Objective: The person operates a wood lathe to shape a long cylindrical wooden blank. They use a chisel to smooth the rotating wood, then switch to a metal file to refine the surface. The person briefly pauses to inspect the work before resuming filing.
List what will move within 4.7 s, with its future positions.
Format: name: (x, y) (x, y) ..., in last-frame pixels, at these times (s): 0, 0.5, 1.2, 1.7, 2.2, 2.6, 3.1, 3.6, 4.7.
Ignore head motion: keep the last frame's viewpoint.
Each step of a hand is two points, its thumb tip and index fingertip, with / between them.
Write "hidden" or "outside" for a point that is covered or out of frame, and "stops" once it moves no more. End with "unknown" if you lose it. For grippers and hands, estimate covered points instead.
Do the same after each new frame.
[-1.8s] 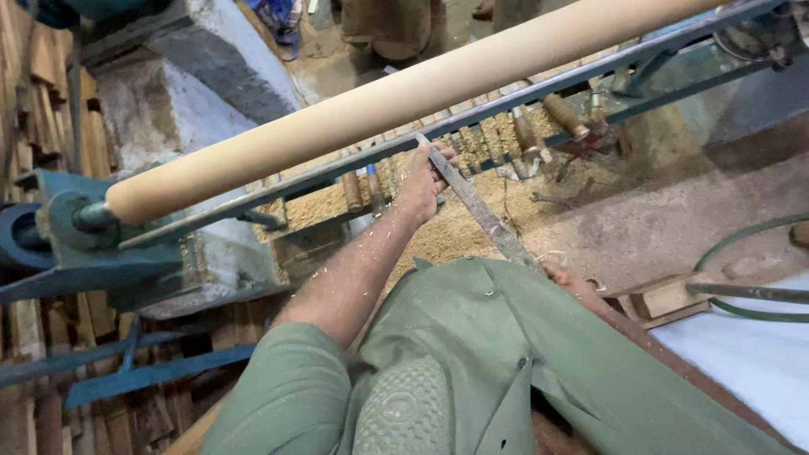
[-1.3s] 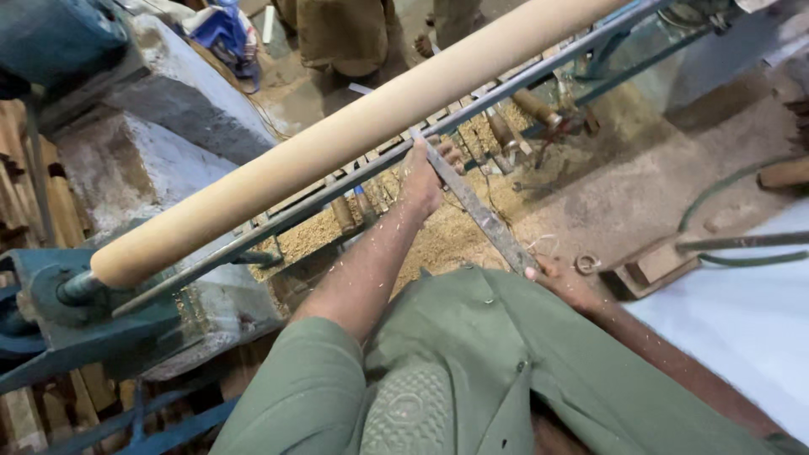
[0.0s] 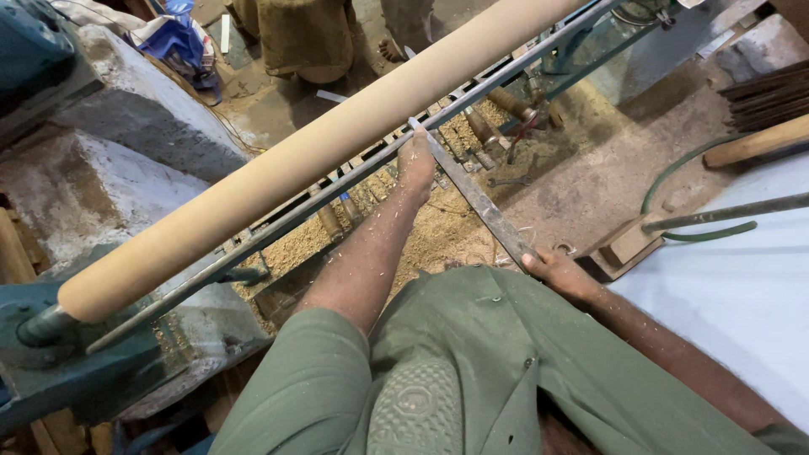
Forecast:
long flat metal chisel: (474, 196) (467, 196) (453, 205) (440, 209) (426, 217) (409, 220) (390, 227) (388, 228) (417, 221)
left hand: (418, 126)/(435, 134) (410, 129)/(429, 136) (391, 137)/(408, 157) (375, 144)/(393, 162) (351, 152)/(378, 168) (331, 163)/(359, 171) (299, 173)/(339, 178) (296, 177)/(345, 178) (335, 152)/(382, 160)
right hand: (523, 257)/(521, 270) (518, 261)/(522, 270) (508, 266)/(507, 266) (499, 267)/(498, 269) (489, 268)/(488, 265) (476, 269)/(471, 267) (457, 268)/(455, 266) (452, 271)/(443, 274) (474, 271)/(476, 279)

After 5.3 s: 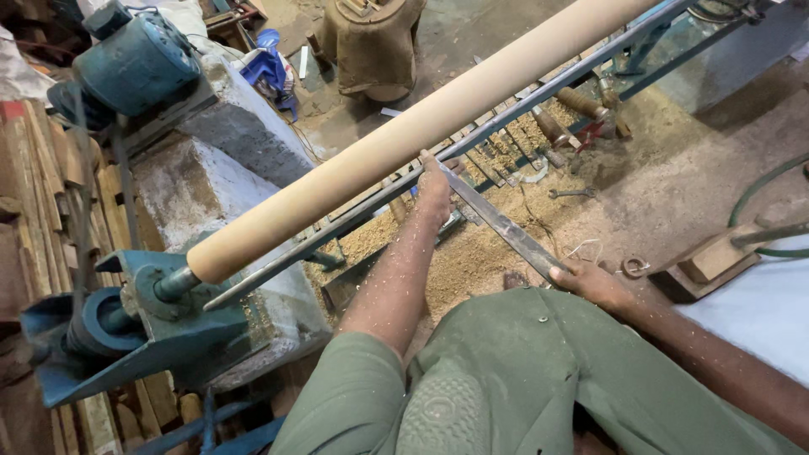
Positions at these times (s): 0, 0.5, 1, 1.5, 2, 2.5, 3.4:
long flat metal chisel: (494, 217) (508, 217) (520, 216) (532, 212) (537, 207) (531, 213) (538, 206)
left hand: (423, 149)/(461, 158) (441, 144)/(477, 155) (456, 139)/(487, 150) (473, 129)/(501, 144) (479, 124)/(505, 136) (469, 130)/(494, 140) (480, 123)/(509, 137)
right hand: (552, 275)/(553, 274) (563, 277)/(559, 273) (572, 279)/(570, 275) (583, 277)/(581, 272) (586, 268)/(581, 273) stops

